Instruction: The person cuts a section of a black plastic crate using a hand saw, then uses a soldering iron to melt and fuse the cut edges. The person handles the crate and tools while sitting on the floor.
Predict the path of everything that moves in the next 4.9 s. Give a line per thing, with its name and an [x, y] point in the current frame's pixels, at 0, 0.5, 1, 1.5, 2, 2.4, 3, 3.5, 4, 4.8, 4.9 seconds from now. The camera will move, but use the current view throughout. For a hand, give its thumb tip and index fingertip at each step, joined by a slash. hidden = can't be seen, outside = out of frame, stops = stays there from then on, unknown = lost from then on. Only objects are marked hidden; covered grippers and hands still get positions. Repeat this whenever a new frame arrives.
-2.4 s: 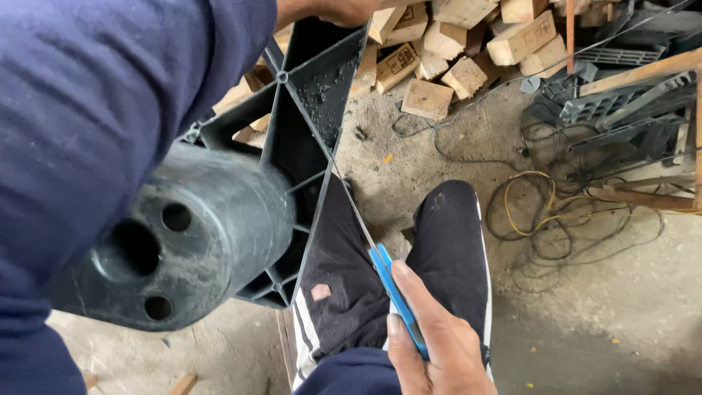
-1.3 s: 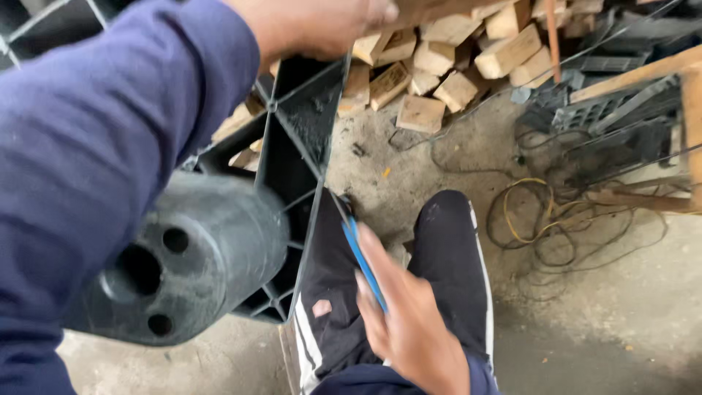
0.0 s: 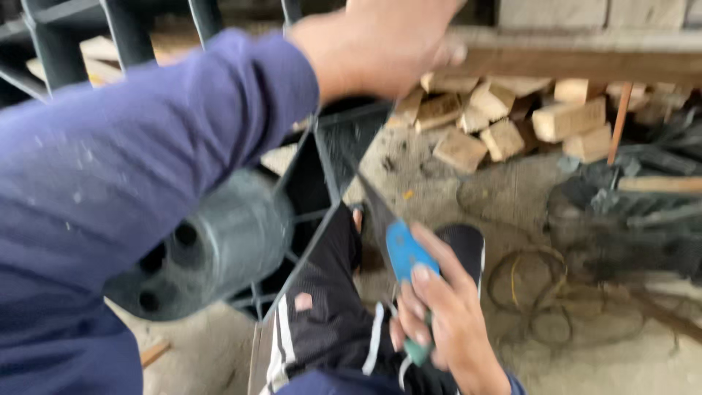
black plastic pallet crate: [274, 181] [300, 182] [262, 226] [212, 285] [122, 204] [104, 217] [110, 211] [80, 217] [66, 215] [79, 226] [86, 224]
blue-handled hand saw: [403, 247] [393, 233] [456, 267] [394, 266] [374, 230] [339, 218] [365, 232] [337, 210] [345, 224] [320, 209] [318, 215]
left hand: [470, 51]/[448, 37] [478, 72]/[494, 18] unknown
right hand: [414, 260]/[405, 216] [411, 269]/[401, 231] [456, 309]/[467, 265] [409, 297]/[407, 267] [401, 258]/[352, 235] [378, 240]/[318, 226] [390, 239]/[328, 228] [375, 225]/[320, 220] [377, 241]/[317, 229] [356, 224]/[298, 220] [348, 224]/[288, 220]

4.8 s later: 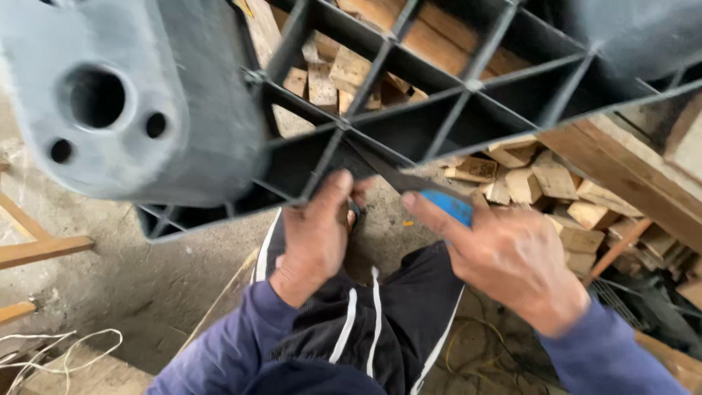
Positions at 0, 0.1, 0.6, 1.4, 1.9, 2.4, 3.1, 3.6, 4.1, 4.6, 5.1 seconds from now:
black plastic pallet crate: [307, 110] [309, 111] [347, 143] [347, 143] [322, 109] [308, 104] [302, 72] [276, 69] [273, 81] [242, 67] [334, 1]
blue-handled hand saw: [439, 204] [440, 210] [470, 276] [435, 293] [358, 266] [334, 263] [327, 240] [323, 233] [327, 243] [407, 306] [483, 299]
left hand: [340, 180]/[345, 177] [340, 181]/[348, 178] [340, 209]/[358, 205] [322, 241]/[322, 211] [200, 194]/[213, 163] [192, 185]/[196, 159] [233, 181]/[203, 152] [179, 172]/[186, 176] [213, 193]/[219, 211] [311, 263]/[299, 221] [544, 83]/[555, 3]
right hand: [462, 234]/[419, 205] [458, 231]/[415, 200] [465, 290]/[474, 247] [449, 336]/[446, 272] [368, 297]/[376, 238] [332, 272]/[348, 208] [325, 271]/[350, 213] [314, 263]/[346, 204] [316, 271]/[347, 216] [394, 336]/[405, 282] [460, 315]/[494, 282]

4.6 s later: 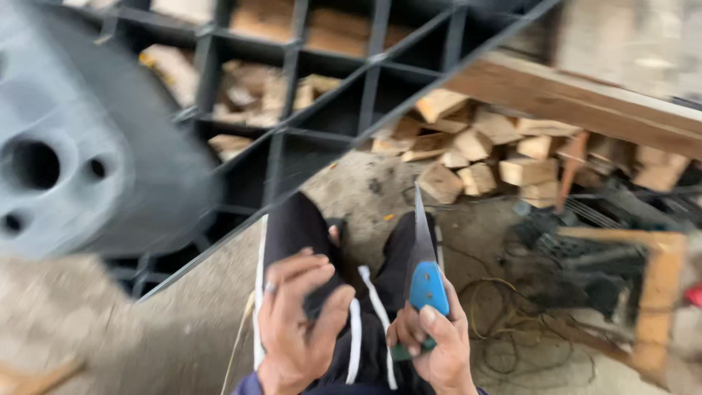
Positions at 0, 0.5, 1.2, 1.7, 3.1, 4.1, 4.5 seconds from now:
black plastic pallet crate: [236, 121] [275, 57] outside outside [301, 8] outside outside
blue-handled hand saw: [427, 280] [499, 249] outside outside outside [599, 8] hidden
left hand: [334, 263]/[312, 232] [463, 62]/[446, 3] [461, 53]/[428, 31] [443, 67]/[404, 56] [391, 228]/[391, 213] [341, 140]/[340, 141] [235, 152]/[221, 158]
right hand: [425, 308]/[418, 262] [474, 271]/[492, 234] outside outside outside [551, 39]/[575, 11] [551, 31]/[568, 8]

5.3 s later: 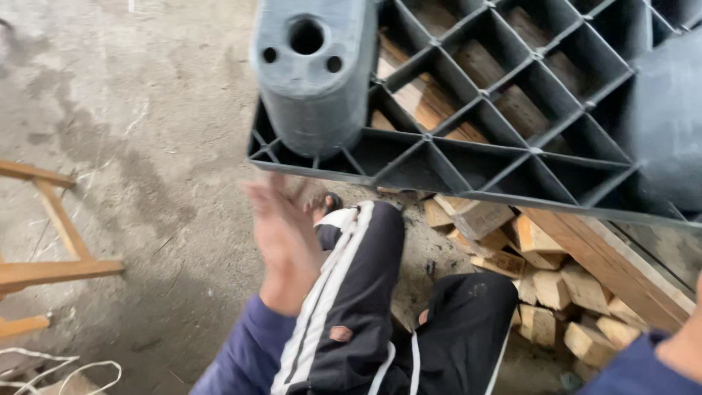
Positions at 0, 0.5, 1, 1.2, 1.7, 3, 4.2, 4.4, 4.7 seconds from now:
black plastic pallet crate: [483, 99] [452, 131] stops
blue-handled hand saw: hidden [463, 297] outside outside outside stops
flat black plastic strip: outside outside outside outside outside outside [614, 307] [543, 287] [493, 267]
left hand: [243, 180]/[281, 157] [433, 281]/[448, 294] [675, 369]/[682, 338] outside outside outside [540, 331]/[555, 334] [479, 303]/[491, 306] [449, 296]/[447, 255]
right hand: [652, 237]/[663, 238] [474, 322]/[453, 315] outside outside outside outside [659, 356]/[664, 336] [612, 302]/[626, 287] [559, 264]/[567, 259]

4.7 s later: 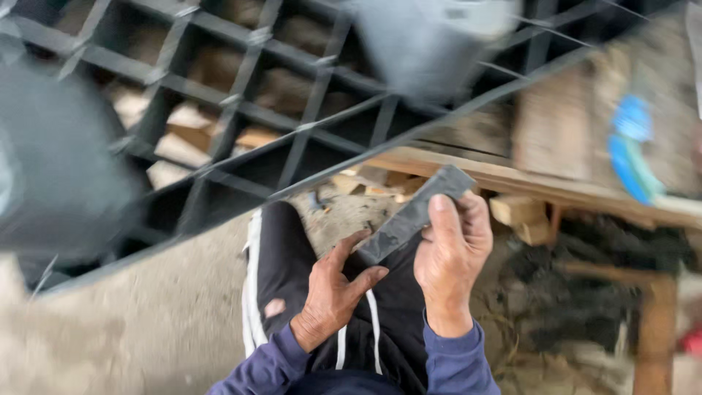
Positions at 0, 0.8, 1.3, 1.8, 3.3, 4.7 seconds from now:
flat black plastic strip: [400, 225] [195, 284] [169, 281] [164, 288] [166, 289] [184, 284]
left hand: [377, 271]/[361, 233] [240, 293]/[235, 292] [189, 272]/[202, 271] [188, 275]/[195, 269] [188, 278]/[197, 273] [210, 261]/[201, 278]
right hand: [441, 199]/[445, 191] [300, 233]/[286, 228] [292, 226]/[277, 222] [290, 232]/[274, 229] [299, 223]/[284, 222] [302, 223]/[287, 216]

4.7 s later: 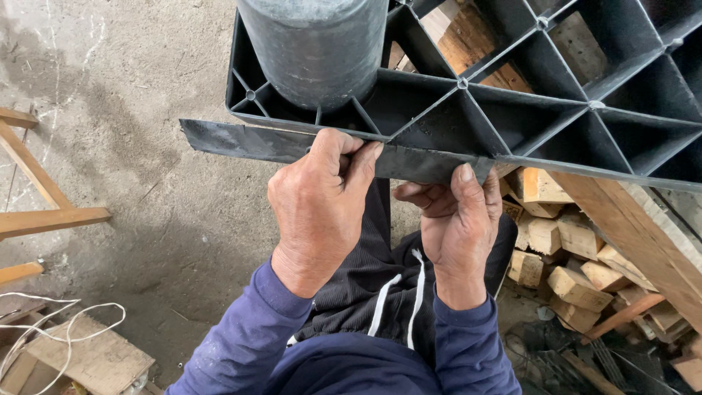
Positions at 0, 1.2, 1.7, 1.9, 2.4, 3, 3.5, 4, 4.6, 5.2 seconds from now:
blue-handled hand saw: hidden outside outside [647, 248] [391, 244] [356, 233] [338, 215] [359, 209] [345, 230] [340, 234]
flat black plastic strip: [335, 151] [460, 216] [451, 201] [405, 192] [334, 210] [334, 209] [333, 205] [329, 214] [324, 220] [322, 222]
left hand: [375, 146]/[357, 156] [470, 207]/[456, 202] [454, 186]/[443, 188] [400, 186]/[392, 187] [333, 194]/[329, 201] [334, 195]/[332, 203] [334, 198]/[333, 206] [328, 201]/[327, 202] [327, 207]/[317, 206] [329, 206]/[306, 196]
right hand: [468, 169]/[452, 154] [530, 253]/[519, 241] outside unknown

